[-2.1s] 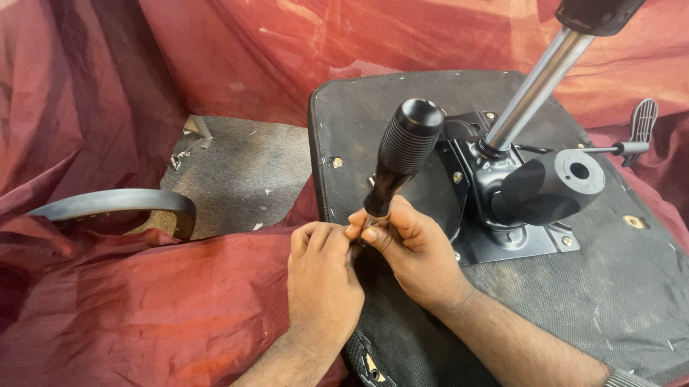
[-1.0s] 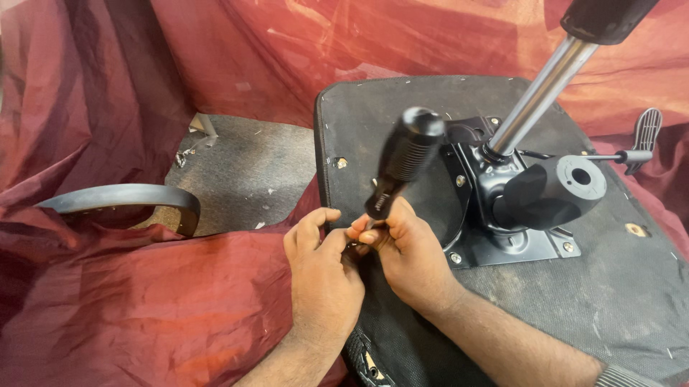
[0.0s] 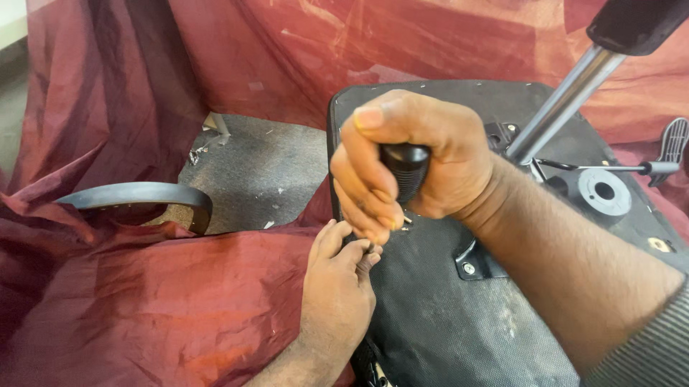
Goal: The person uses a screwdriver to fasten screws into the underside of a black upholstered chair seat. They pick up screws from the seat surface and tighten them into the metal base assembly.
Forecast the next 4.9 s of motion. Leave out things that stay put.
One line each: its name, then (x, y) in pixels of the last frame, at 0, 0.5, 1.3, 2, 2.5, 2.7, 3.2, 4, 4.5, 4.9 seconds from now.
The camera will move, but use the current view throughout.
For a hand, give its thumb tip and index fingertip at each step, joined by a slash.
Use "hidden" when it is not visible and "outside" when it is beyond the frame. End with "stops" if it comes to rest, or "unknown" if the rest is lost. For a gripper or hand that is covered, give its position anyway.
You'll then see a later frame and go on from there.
black-handled screwdriver: (401, 174) (362, 158) (398, 182) (380, 173) (412, 177) (399, 187) (415, 190) (480, 265) (479, 254) (480, 255)
left hand: (374, 256)/(372, 244) (371, 256)/(367, 246) (380, 249)/(362, 245) (375, 254)/(364, 247) (375, 261)/(364, 250) (376, 261)/(362, 254) (378, 261)/(365, 254) (394, 227)/(400, 208) (395, 222)/(390, 208) (398, 226)/(389, 215)
right hand: (366, 106)/(400, 188) (395, 68)/(347, 140) (384, 136)/(410, 209) (414, 105)/(375, 150) (407, 114)/(413, 187) (411, 125)/(396, 184) (451, 119)/(416, 164) (468, 339)/(456, 332) (461, 333)/(448, 327) (457, 330)/(451, 329)

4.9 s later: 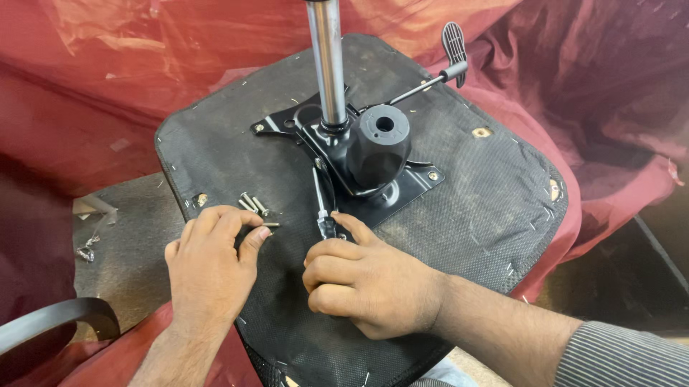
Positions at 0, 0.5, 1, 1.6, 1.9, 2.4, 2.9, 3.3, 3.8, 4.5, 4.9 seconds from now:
black-handled screwdriver: (327, 228) (331, 223) (333, 224) (315, 227) (312, 223) (303, 232) (309, 236) (304, 249) (307, 258) (315, 255) (316, 265)
metal screw: (269, 225) (267, 230) (257, 234) (248, 290) (261, 300) (256, 320) (251, 341) (247, 357) (254, 366) (258, 361) (265, 369)
left hand: (266, 232)/(255, 225) (256, 229)/(252, 223) (241, 238)/(248, 231) (254, 292)/(250, 275) (266, 306)/(256, 293) (265, 350)/(262, 344) (247, 368)/(246, 362) (260, 355)/(245, 343) (263, 368)/(255, 355) (271, 364)/(264, 351) (266, 366)/(269, 354)
right hand: (336, 303)/(321, 308) (340, 309)/(328, 301) (334, 314)/(331, 303) (336, 301)/(308, 302) (340, 296)/(303, 293) (297, 271)/(290, 252) (304, 276)/(294, 260) (310, 287)/(293, 278) (309, 299)/(295, 287) (319, 300)/(306, 290) (316, 301)/(307, 278)

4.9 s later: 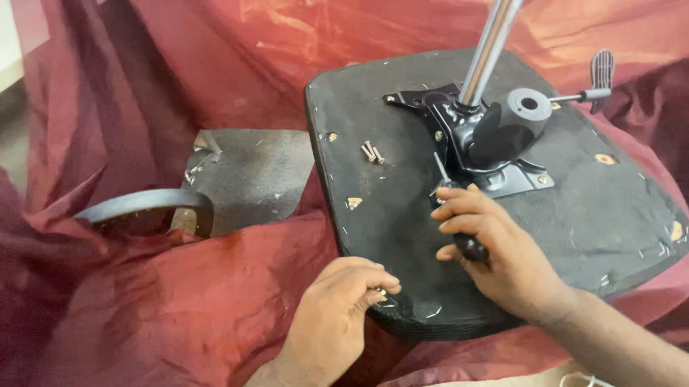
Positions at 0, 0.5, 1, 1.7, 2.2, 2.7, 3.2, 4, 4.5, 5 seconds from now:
black-handled screwdriver: (456, 217) (524, 177) (491, 196) (439, 208) (436, 203) (463, 202) (379, 240) (466, 190) (444, 191) (411, 189)
left hand: (382, 290)/(390, 279) (364, 298)/(377, 297) (391, 301)/(381, 280) (393, 310)/(389, 295) (390, 303)/(386, 289) (387, 301)/(389, 282) (375, 299)/(380, 286) (384, 297)/(380, 279) (383, 298)/(373, 279) (378, 291)/(382, 271)
right hand: (439, 253)/(449, 223) (486, 202)/(592, 116) (444, 254)/(648, 129) (382, 259)/(513, 162) (382, 281)/(394, 193) (384, 289)/(384, 263) (360, 295)/(380, 270) (386, 281)/(380, 277) (373, 284)/(388, 277) (383, 277)/(388, 270)

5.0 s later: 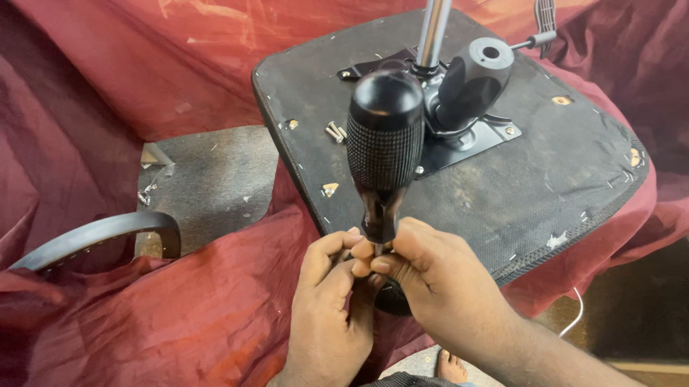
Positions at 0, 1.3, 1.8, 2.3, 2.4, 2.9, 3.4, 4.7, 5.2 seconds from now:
black-handled screwdriver: (384, 163) (458, 180) (471, 189) (510, 171) (495, 171) (448, 162) (430, 189) (476, 169) (469, 150)
left hand: (375, 276)/(374, 254) (383, 282)/(379, 262) (393, 304)/(384, 278) (395, 291)/(387, 268) (394, 290)/(385, 263) (389, 285)/(378, 268) (388, 284)/(378, 264) (395, 283)/(383, 262) (404, 289)/(384, 268)
right hand: (376, 261)/(380, 252) (383, 275)/(383, 260) (405, 284)/(390, 276) (407, 272)/(388, 243) (405, 271)/(383, 247) (384, 268)/(383, 246) (376, 279)/(384, 258) (402, 273)/(394, 262) (410, 263)/(390, 262)

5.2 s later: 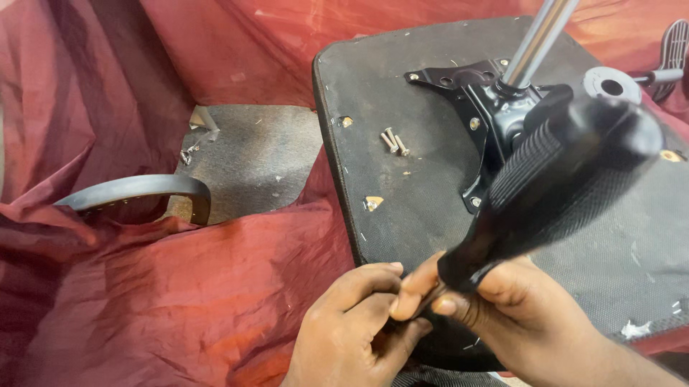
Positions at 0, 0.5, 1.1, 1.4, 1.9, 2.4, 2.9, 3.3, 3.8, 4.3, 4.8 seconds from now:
black-handled screwdriver: (535, 201) (551, 260) (525, 221) (538, 221) (548, 210) (559, 209) (519, 175) (508, 181) (432, 185) (400, 216) (419, 221)
left hand: (422, 328)/(405, 302) (416, 331)/(406, 303) (416, 320)/(407, 296) (412, 316)/(409, 291) (414, 317)/(403, 292) (410, 315)/(402, 291) (413, 315)/(399, 295) (406, 312)/(398, 286) (401, 311)/(393, 293) (396, 315)/(389, 298) (399, 314)/(395, 292)
right hand: (437, 308)/(415, 301) (413, 334)/(421, 306) (422, 309)/(414, 297) (418, 310)/(400, 292) (418, 303)/(410, 294) (430, 294)/(413, 279) (408, 289)/(418, 277) (412, 292)/(401, 279) (393, 293)/(413, 286) (391, 304)/(407, 282) (393, 306)/(395, 288)

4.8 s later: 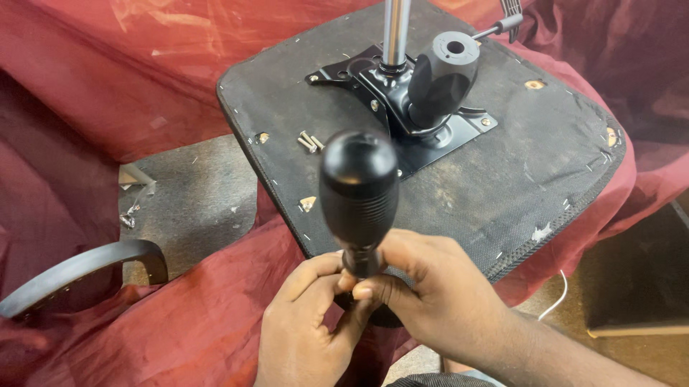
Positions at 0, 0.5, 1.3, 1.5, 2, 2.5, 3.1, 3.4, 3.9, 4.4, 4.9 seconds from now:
black-handled screwdriver: (360, 206) (378, 165) (450, 164) (430, 150) (432, 149) (418, 140) (392, 155) (395, 157) (403, 136) (414, 147) (390, 134)
metal screw: hidden hidden hidden (368, 277) (373, 282) (378, 287) hidden hidden hidden hidden hidden
left hand: (370, 296)/(359, 277) (375, 294)/(363, 270) (382, 283)/(367, 267) (383, 280)/(366, 272) (388, 286)/(371, 278) (391, 299)/(372, 284) (393, 299)/(377, 276) (390, 297)/(378, 280) (395, 301)/(377, 282) (395, 303)/(379, 289) (393, 300)/(375, 278)
right hand: (358, 290)/(356, 274) (368, 276)/(362, 270) (393, 259)/(383, 247) (394, 250)/(377, 237) (390, 256)/(380, 248) (392, 250)/(382, 246) (390, 263)/(379, 253) (388, 268)/(378, 248) (393, 257)/(378, 251) (391, 266)/(384, 245) (392, 249)/(376, 252)

